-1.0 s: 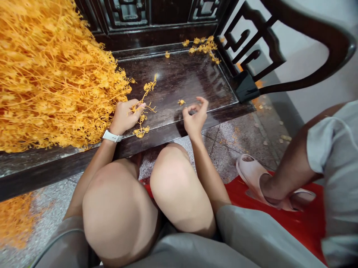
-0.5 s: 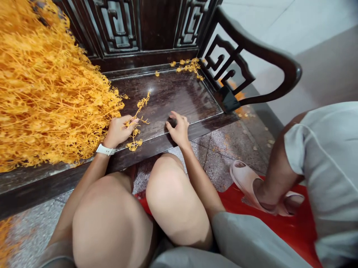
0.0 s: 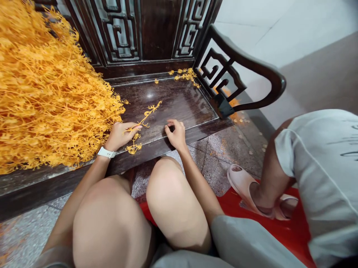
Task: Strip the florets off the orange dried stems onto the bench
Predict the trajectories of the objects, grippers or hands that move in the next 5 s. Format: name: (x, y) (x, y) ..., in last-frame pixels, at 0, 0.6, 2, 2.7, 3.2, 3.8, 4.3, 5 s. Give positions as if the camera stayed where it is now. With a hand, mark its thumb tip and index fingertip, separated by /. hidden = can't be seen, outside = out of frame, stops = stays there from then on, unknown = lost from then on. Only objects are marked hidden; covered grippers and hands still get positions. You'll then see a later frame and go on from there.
orange dried stem: (140, 125) (141, 122) (143, 115) (140, 128) (139, 120) (146, 113) (156, 120) (153, 117)
small orange floret: hidden hidden hidden (202, 112) (173, 132) hidden hidden hidden
left hand: (140, 128)/(140, 128) (140, 129)/(140, 130) (139, 119)/(140, 117) (133, 133)/(135, 134) (138, 123)/(137, 125) (145, 116)/(143, 117) (147, 122)/(151, 120) (141, 120)/(146, 120)
right hand: (167, 126)/(166, 122) (189, 93)/(189, 89) (167, 98)/(169, 93) (195, 106)/(193, 111) (171, 136)/(172, 132) (173, 135)/(182, 125) (179, 104)/(174, 110) (179, 111)/(181, 114)

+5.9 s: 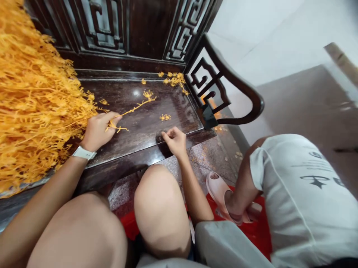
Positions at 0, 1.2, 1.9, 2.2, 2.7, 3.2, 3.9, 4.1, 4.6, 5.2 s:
orange dried stem: (125, 114) (133, 112) (99, 94) (99, 94) (120, 101) (113, 103) (117, 128) (109, 115) (117, 111) (113, 106)
small orange floret: hidden hidden hidden hidden hidden hidden (197, 119) (183, 121) (167, 122) hidden
left hand: (121, 116)/(121, 118) (125, 120)/(129, 122) (97, 96)/(110, 95) (107, 98)/(114, 99) (112, 101)/(128, 109) (124, 109)/(121, 115) (124, 111)/(108, 123) (113, 100)/(104, 116) (112, 100)/(109, 114) (110, 98)/(121, 109)

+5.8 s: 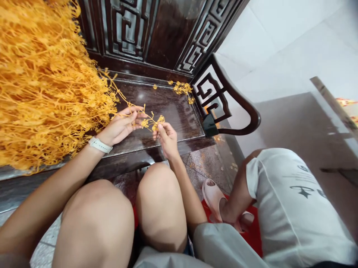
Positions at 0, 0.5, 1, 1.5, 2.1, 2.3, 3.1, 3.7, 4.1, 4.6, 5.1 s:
orange dried stem: (132, 106) (164, 116) (142, 133) (145, 133) (127, 126) (125, 126) (135, 133) (128, 127) stops
small orange floret: hidden hidden hidden (172, 135) (179, 129) (168, 139) hidden hidden hidden hidden hidden
small orange floret: hidden hidden hidden hidden hidden hidden hidden (137, 162) (164, 126) (171, 130) (145, 98)
left hand: (139, 114)/(141, 111) (142, 119)/(143, 132) (154, 133)/(154, 126) (155, 133)/(148, 142) (139, 112)/(132, 125) (133, 107)/(129, 120) (150, 122)/(148, 127) (138, 118)/(140, 120) (139, 120)/(140, 120) (140, 119)/(137, 119) (141, 123)/(141, 123)
right hand: (159, 126)/(157, 126) (186, 118)/(184, 123) (158, 128)/(156, 125) (166, 130)/(164, 134) (175, 133)/(178, 125) (172, 138)/(175, 133) (152, 138)/(152, 135) (136, 162)/(142, 172) (171, 123)/(161, 128) (168, 131)/(160, 131) (163, 127)/(163, 127)

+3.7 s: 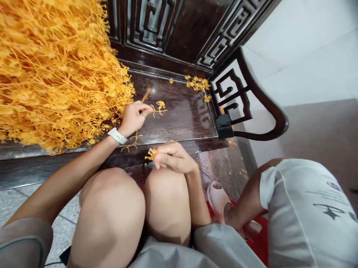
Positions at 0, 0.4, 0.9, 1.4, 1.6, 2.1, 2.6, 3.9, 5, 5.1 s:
orange dried stem: (143, 119) (143, 121) (144, 118) (144, 118) (137, 116) (143, 119) (146, 114) (167, 123) hidden hidden
small orange floret: (151, 154) (179, 120) (186, 126) (163, 90) (163, 90) hidden hidden hidden hidden hidden
left hand: (153, 111)/(154, 113) (154, 112)/(154, 113) (155, 112)/(152, 112) (156, 115)/(155, 115) (147, 109)/(145, 111) (153, 113)/(149, 118) (155, 112)/(157, 114) (158, 120)/(151, 118) (157, 116)/(156, 111) (156, 115)/(155, 110)
right hand: (151, 154)/(155, 165) (189, 118)/(177, 122) (185, 126)/(175, 126) (178, 121)/(178, 122) (168, 106)/(168, 105) (172, 74)/(172, 71) (164, 100)/(164, 109) (168, 136)/(168, 121) (188, 169)/(188, 169) (194, 165)/(195, 164)

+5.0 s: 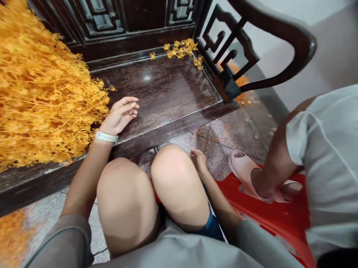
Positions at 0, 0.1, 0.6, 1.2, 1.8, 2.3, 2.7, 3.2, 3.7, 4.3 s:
small orange floret: (112, 88) (112, 88) (113, 86) (114, 84) (136, 89) hidden hidden hidden hidden hidden
left hand: (137, 105)/(136, 100) (136, 104)/(135, 100) (137, 112)/(136, 112) (137, 111)/(138, 111) (137, 110)/(138, 110) (136, 110)/(138, 109) (124, 101)/(121, 97) (98, 89)/(61, 67) (92, 85)/(42, 68) (82, 85)/(30, 68)
right hand: (195, 148)/(196, 148) (199, 141)/(200, 140) (120, 92)/(120, 88) (115, 89)/(112, 81) (139, 95)/(141, 89) (134, 99)/(138, 82) (105, 83)/(110, 83) (62, 58)/(80, 66) (53, 63)/(64, 54) (82, 49)/(98, 60)

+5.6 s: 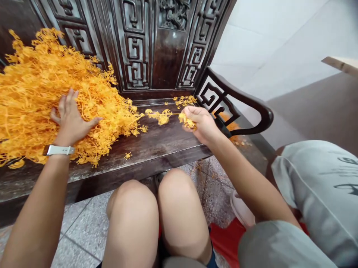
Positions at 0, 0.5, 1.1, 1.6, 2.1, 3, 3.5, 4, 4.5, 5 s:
orange dried stem: (164, 116) (194, 95) (223, 129) (174, 143) (156, 144) (151, 154) (144, 150) (145, 137) (151, 141) (157, 145)
left hand: (101, 116)/(76, 90) (91, 117)/(62, 92) (134, 153)/(140, 139) (178, 128)/(176, 132) (148, 132)/(152, 130) (155, 142)/(153, 146) (144, 126)/(141, 131) (142, 124)/(139, 132) unknown
right hand: (179, 107)/(189, 118) (231, 91)/(245, 100) (250, 103)/(252, 112) (183, 121)/(184, 123) (166, 130)/(171, 129) (162, 131)/(161, 131) (169, 143)/(171, 139) (166, 143)/(180, 128) (169, 140)/(168, 139) (164, 126)/(165, 127)

